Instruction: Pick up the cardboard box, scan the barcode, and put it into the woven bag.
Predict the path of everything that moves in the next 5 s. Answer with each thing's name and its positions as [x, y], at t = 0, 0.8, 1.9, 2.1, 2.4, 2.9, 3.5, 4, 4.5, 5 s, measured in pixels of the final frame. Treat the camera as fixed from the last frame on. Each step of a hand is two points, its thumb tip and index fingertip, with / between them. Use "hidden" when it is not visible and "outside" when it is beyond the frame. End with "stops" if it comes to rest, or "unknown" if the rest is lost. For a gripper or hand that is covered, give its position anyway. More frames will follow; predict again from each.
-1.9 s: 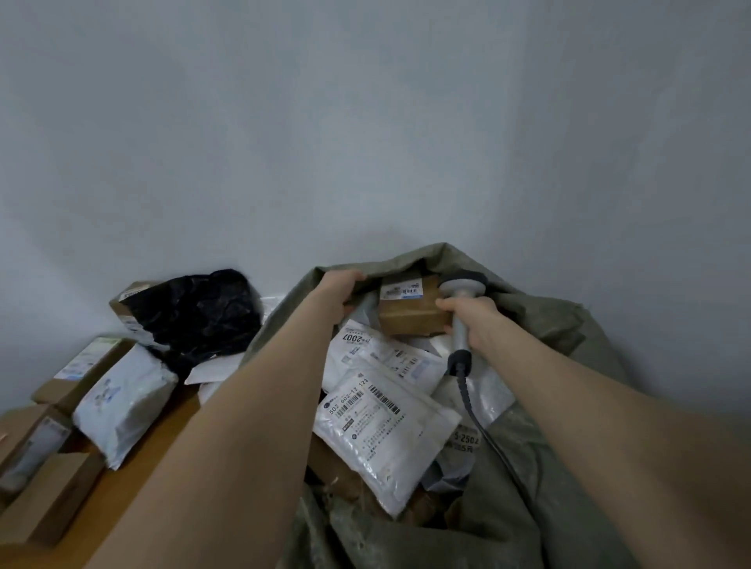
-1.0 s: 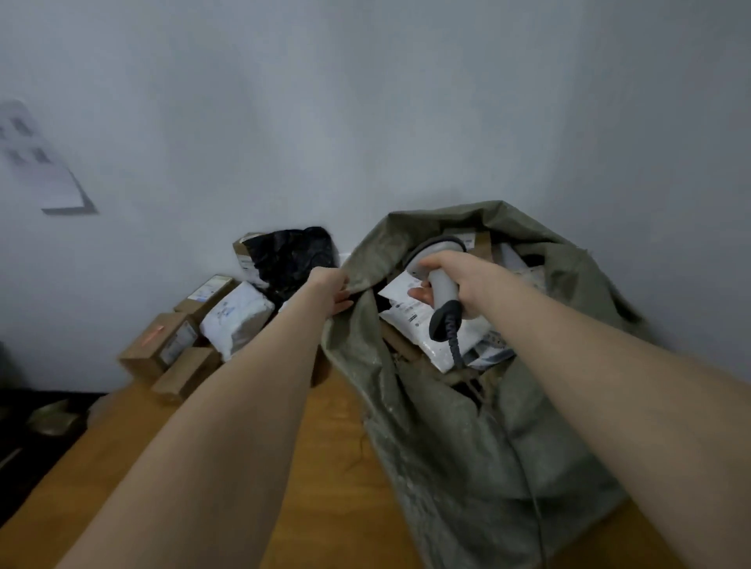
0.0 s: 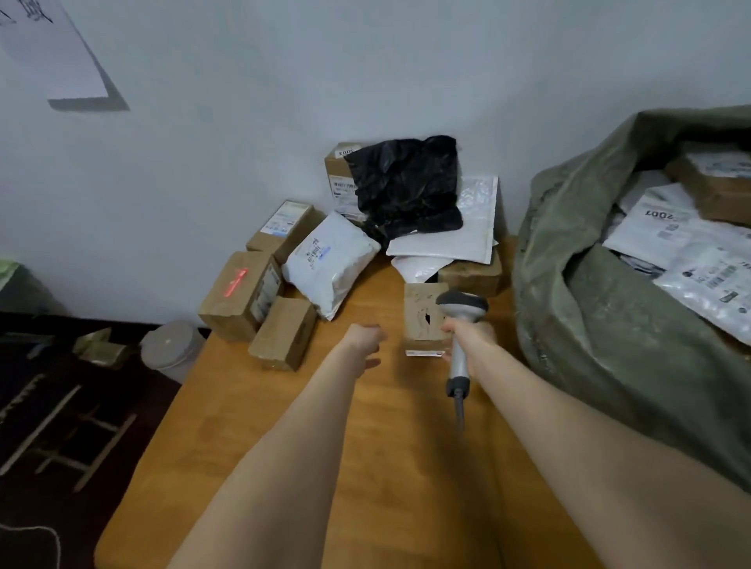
gray corded barcode scanner: [460, 338] [435, 342] [419, 332] [407, 328] [422, 319] [397, 333] [381, 321] [375, 321] [367, 318] [366, 319]
small cardboard box with 060 label: [425, 318] [391, 324] [349, 301] [359, 299] [345, 342] [348, 299] [341, 317] [333, 318] stops
left hand: [384, 335]/[377, 330] [391, 326]/[369, 340] [340, 314]/[330, 310] [338, 315]/[339, 306] [317, 320]/[321, 304] [309, 276]/[295, 291] [325, 325]/[306, 306] [320, 328]/[299, 309] [318, 329]/[303, 310] [311, 328]/[303, 315]
right hand: [437, 329]/[451, 331] [408, 327]/[423, 331] [391, 311]/[404, 322] [374, 311]/[389, 318] [382, 291]/[415, 303] [365, 293]/[380, 312] [350, 305]/[357, 315] [347, 311]/[351, 316] [335, 309]/[337, 311] [334, 309]/[338, 310]

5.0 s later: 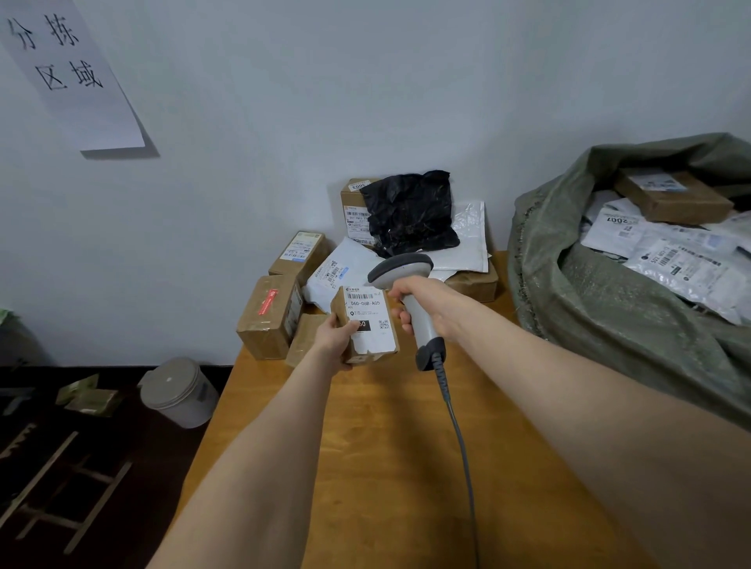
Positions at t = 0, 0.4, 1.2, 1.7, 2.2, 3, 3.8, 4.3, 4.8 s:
gray corded barcode scanner: [415, 305] [423, 301] [498, 283] [619, 283] outside [737, 187] [632, 206] [644, 200] [674, 195]
green woven bag: [640, 299] [640, 299] [640, 299] [640, 299] [640, 299] [617, 336] [607, 323] [609, 324] [601, 331]
small cardboard box with 060 label: [366, 323] [366, 316] [410, 310] [486, 308] [662, 218] [640, 196] [565, 235] [583, 227] [607, 226]
left hand: [358, 325]/[345, 318] [358, 314]/[344, 312] [419, 301]/[407, 322] [525, 306]/[517, 329] [728, 199]/[689, 235] [632, 242]/[537, 261] [597, 192]/[605, 191] [592, 187]/[591, 186] [615, 223]/[578, 225]
right hand: [390, 299]/[391, 300] [396, 292]/[399, 296] [474, 279]/[480, 283] [587, 273]/[606, 284] outside [723, 163]/[711, 184] [613, 204]/[617, 210] [635, 197]/[625, 203] [669, 190]/[649, 194]

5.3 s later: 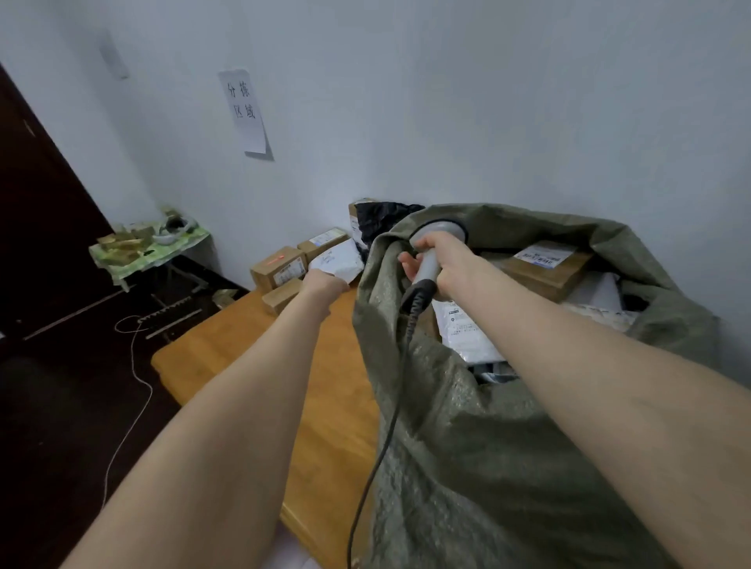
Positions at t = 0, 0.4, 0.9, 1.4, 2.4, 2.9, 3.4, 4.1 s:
gray corded barcode scanner: [431, 260] [318, 327] [274, 362] [278, 312] [294, 290] [294, 281] [267, 273] [261, 272]
small slim cardboard box: [282, 296] [282, 296] [282, 296] [282, 296] [292, 279] [291, 271] [285, 265] [284, 266]
left hand: [345, 289]/[335, 283] [265, 341]/[259, 338] [224, 356]/[224, 351] [247, 309]/[240, 305] [267, 279]/[280, 286] [267, 273]/[275, 276] [263, 272]/[268, 274] [263, 275]/[268, 276]
right hand: [413, 248]/[417, 255] [300, 324]/[303, 325] [256, 355]/[264, 357] [267, 305]/[270, 309] [284, 278]/[292, 288] [281, 273]/[293, 276] [261, 267]/[259, 270] [254, 266]/[253, 269]

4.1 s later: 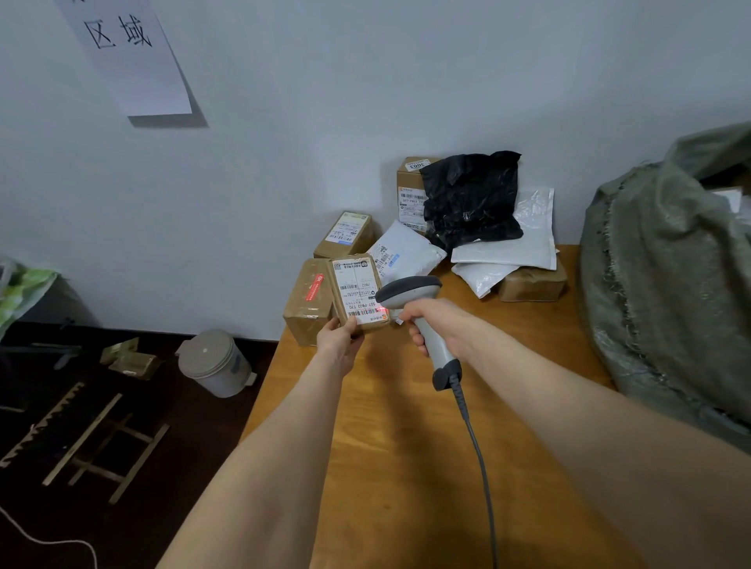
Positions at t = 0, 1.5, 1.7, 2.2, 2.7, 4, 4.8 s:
gray corded barcode scanner: [427, 325] [435, 322] [439, 322] [456, 310] [571, 243] outside outside
green woven bag: [671, 287] [671, 287] [671, 287] [671, 287] [671, 287] [671, 287] [666, 326]
small slim cardboard box: [358, 292] [370, 289] [374, 289] [383, 279] [493, 224] outside outside
left hand: [356, 321]/[349, 318] [368, 325]/[364, 318] [371, 324]/[369, 316] [380, 314]/[381, 307] [465, 260]/[469, 259] outside outside
right hand: [399, 319]/[403, 324] [410, 319]/[413, 324] [414, 318]/[418, 323] [428, 299]/[431, 305] [539, 218]/[543, 232] outside outside

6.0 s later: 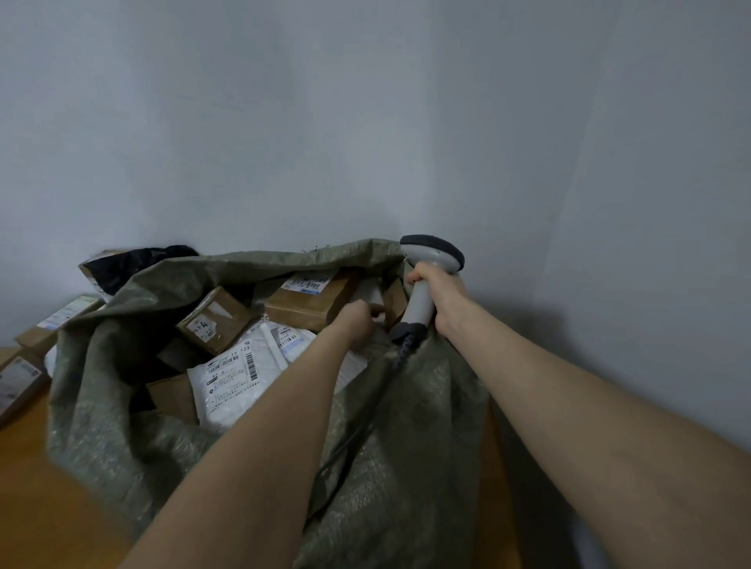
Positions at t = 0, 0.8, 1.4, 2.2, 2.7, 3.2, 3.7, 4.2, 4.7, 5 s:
gray corded barcode scanner: [424, 287] [139, 393] outside outside outside outside outside outside outside outside
green woven bag: [293, 411] [359, 427] [299, 381] stops
small slim cardboard box: [394, 300] [343, 348] hidden hidden hidden hidden hidden hidden hidden hidden
cardboard box with red sticker: [16, 381] [16, 381] [16, 381] [16, 381] [16, 381] [12, 386] [24, 415] [54, 371] stops
left hand: [368, 323]/[383, 306] [34, 377]/[37, 408] outside outside outside outside outside outside outside outside
right hand: [408, 281]/[416, 282] [106, 392]/[107, 386] outside outside outside outside outside outside outside outside

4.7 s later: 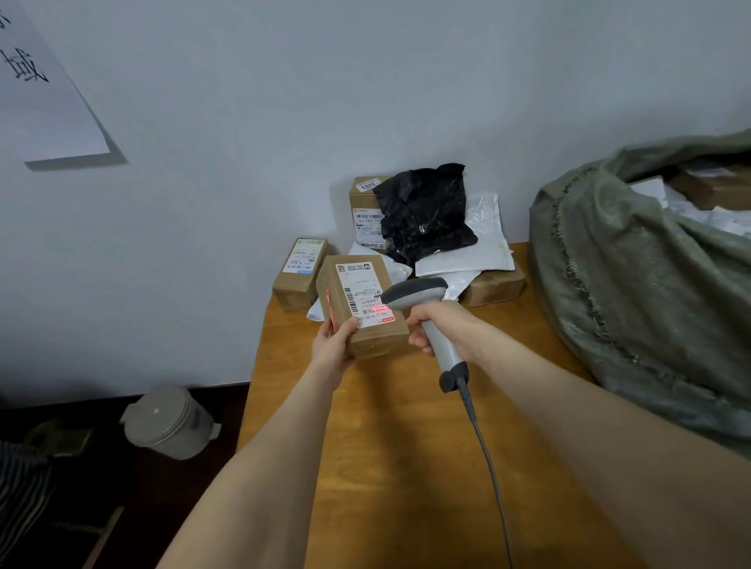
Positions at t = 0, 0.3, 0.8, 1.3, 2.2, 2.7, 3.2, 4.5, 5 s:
gray corded barcode scanner: [432, 326] [435, 324] [435, 316] [428, 316] [419, 316] [417, 318] [487, 279] outside outside
cardboard box with red sticker: [363, 305] [362, 305] [360, 305] [358, 306] [353, 306] [352, 307] [380, 286] outside outside
left hand: [359, 320]/[342, 317] [359, 321]/[342, 318] [354, 321]/[340, 318] [351, 322]/[338, 319] [344, 323]/[331, 321] [344, 325]/[331, 322] [372, 301]/[372, 310] outside outside
right hand: [409, 323]/[408, 328] [413, 322]/[412, 322] [412, 314]/[412, 317] [403, 314]/[402, 316] [393, 316]/[393, 316] [392, 315]/[393, 316] [461, 274]/[459, 278] outside outside

